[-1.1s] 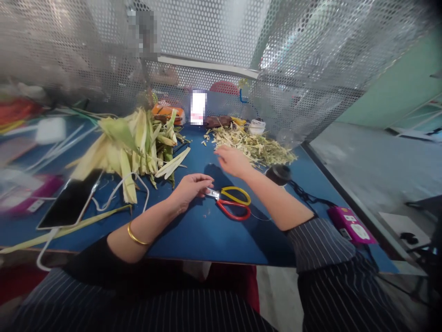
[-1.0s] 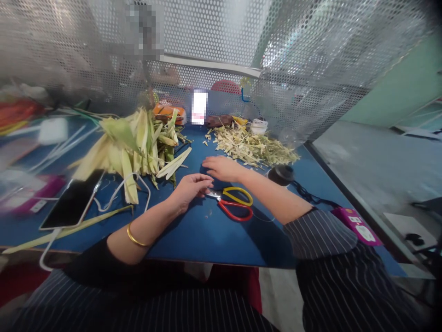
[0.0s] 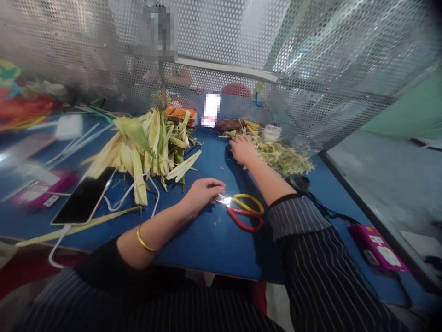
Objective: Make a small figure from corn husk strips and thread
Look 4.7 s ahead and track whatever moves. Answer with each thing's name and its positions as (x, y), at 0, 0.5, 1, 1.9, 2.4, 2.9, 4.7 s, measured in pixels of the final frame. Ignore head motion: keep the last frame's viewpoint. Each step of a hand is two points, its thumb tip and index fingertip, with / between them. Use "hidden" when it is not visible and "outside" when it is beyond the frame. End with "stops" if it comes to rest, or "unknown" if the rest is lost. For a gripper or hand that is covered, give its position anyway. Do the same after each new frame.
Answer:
wide pale corn husk: (184, 166) (184, 166) (193, 163) (238, 196) (234, 186) (234, 191) (305, 204)
left hand: (225, 188)/(226, 187) (215, 177)/(216, 176) (188, 166)/(188, 168) (240, 188)/(234, 190) (230, 180)/(224, 182) (243, 193)/(240, 189) (218, 169)/(220, 169)
right hand: (232, 148)/(230, 144) (238, 170)/(236, 164) (230, 194)/(226, 192) (242, 185)/(240, 182) (247, 181)/(246, 181) (244, 183)/(245, 186) (320, 166)/(322, 165)

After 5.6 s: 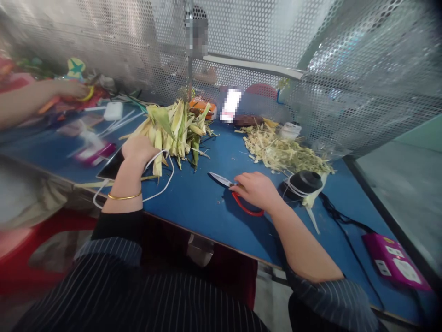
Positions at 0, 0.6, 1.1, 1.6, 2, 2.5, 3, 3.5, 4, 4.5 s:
long pale corn husk: (206, 153) (243, 149) (236, 157) (237, 155) (234, 164) (235, 170) (239, 170) (244, 170) (257, 164) (240, 172)
right hand: (231, 188)/(236, 184) (252, 169)/(255, 152) (250, 170)/(248, 175) (244, 167)/(239, 178) (237, 174)/(240, 173) (239, 174)/(237, 176) (242, 171)/(241, 176) (250, 168)/(250, 173) (259, 164)/(256, 167) (243, 170)/(243, 176)

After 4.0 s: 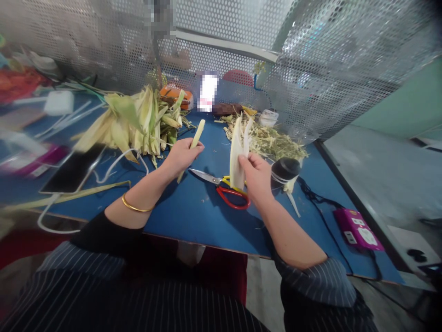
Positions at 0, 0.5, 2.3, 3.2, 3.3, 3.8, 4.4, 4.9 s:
long pale corn husk: (238, 157) (221, 168) (209, 162) (211, 161) (207, 163) (214, 171) (222, 164) (222, 165)
narrow yellow-green husk strip: (193, 146) (190, 157) stops
left hand: (204, 149)/(203, 151) (225, 157)/(221, 159) (213, 153)/(208, 158) (208, 146)/(207, 148) (209, 149)/(210, 149) (219, 159)/(219, 162) (226, 167)/(223, 168) (226, 169)/(224, 168)
right hand: (241, 156)/(237, 159) (225, 165)/(225, 171) (224, 170)/(232, 177) (217, 180)/(225, 186) (222, 173)/(227, 177) (220, 173)/(227, 176) (225, 167)/(230, 172) (226, 167)/(230, 173)

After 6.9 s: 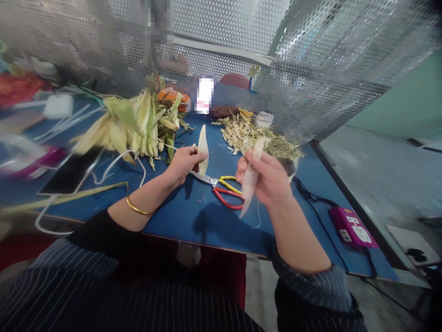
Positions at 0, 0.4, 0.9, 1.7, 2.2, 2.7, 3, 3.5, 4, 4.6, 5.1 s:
long pale corn husk: (203, 152) (218, 162) (224, 161) (226, 163) (224, 160) (203, 147) (205, 156) (207, 158) (205, 156) (205, 155) (210, 161)
left hand: (209, 154)/(205, 158) (224, 168)/(218, 171) (223, 167)/(221, 172) (223, 168)/(219, 174) (209, 156)/(208, 164) (206, 152)/(207, 153) (207, 162)/(211, 155) (218, 161)/(215, 159) (197, 137)/(205, 143) (186, 130)/(195, 137) (208, 143)/(214, 145)
right hand: (251, 157)/(249, 160) (225, 161)/(225, 168) (223, 165)/(225, 167) (222, 166)/(222, 170) (240, 172)/(240, 179) (276, 151)/(274, 151) (228, 162)/(227, 163) (214, 172)/(220, 178) (216, 175)/(218, 179) (222, 167)/(222, 178) (222, 170)/(222, 182)

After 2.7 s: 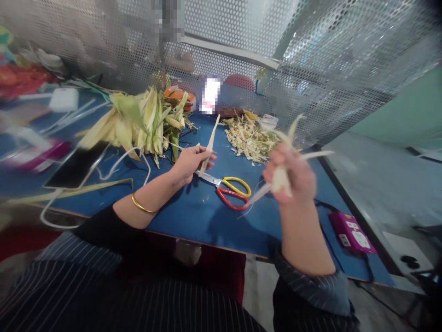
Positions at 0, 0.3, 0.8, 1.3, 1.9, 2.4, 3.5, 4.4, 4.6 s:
long pale corn husk: (209, 148) (211, 156) (213, 158) (211, 156) (211, 155) (216, 161) (200, 180) (204, 190) (200, 192)
left hand: (212, 152)/(213, 153) (213, 163)/(216, 155) (224, 162)/(221, 160) (205, 137)/(212, 143) (194, 129)/(201, 136) (215, 143)/(221, 146) (207, 144)/(208, 152) (225, 160)/(222, 167) (228, 163)/(225, 172)
right hand: (285, 155)/(282, 154) (234, 163)/(233, 164) (220, 173)/(224, 179) (221, 175)/(223, 180) (228, 168)/(227, 178) (227, 171)/(226, 182) (230, 170)/(222, 174) (231, 166)/(232, 166) (231, 167)/(232, 171)

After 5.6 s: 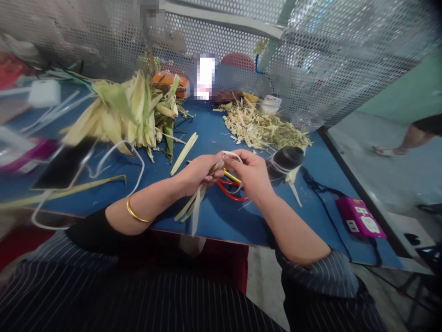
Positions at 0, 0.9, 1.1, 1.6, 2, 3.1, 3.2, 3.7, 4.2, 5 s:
long pale corn husk: (200, 189) (196, 184) (196, 184) (187, 169) (194, 182) (214, 185) (213, 186) (210, 189) (204, 193) (200, 195)
left hand: (228, 156)/(228, 166) (230, 157)/(214, 164) (228, 155)/(216, 163) (202, 130)/(192, 140) (224, 148)/(215, 160) (229, 161)/(232, 165) (229, 163)/(230, 167) (227, 164)/(230, 168) (231, 168)/(224, 171) (228, 172)/(227, 178)
right hand: (226, 159)/(224, 158) (231, 163)/(228, 161) (228, 162)/(229, 159) (246, 146)/(241, 155) (236, 155)/(235, 146) (229, 161)/(230, 160) (228, 161)/(229, 159) (233, 158)/(231, 160) (230, 159)/(231, 164) (229, 162)/(224, 164)

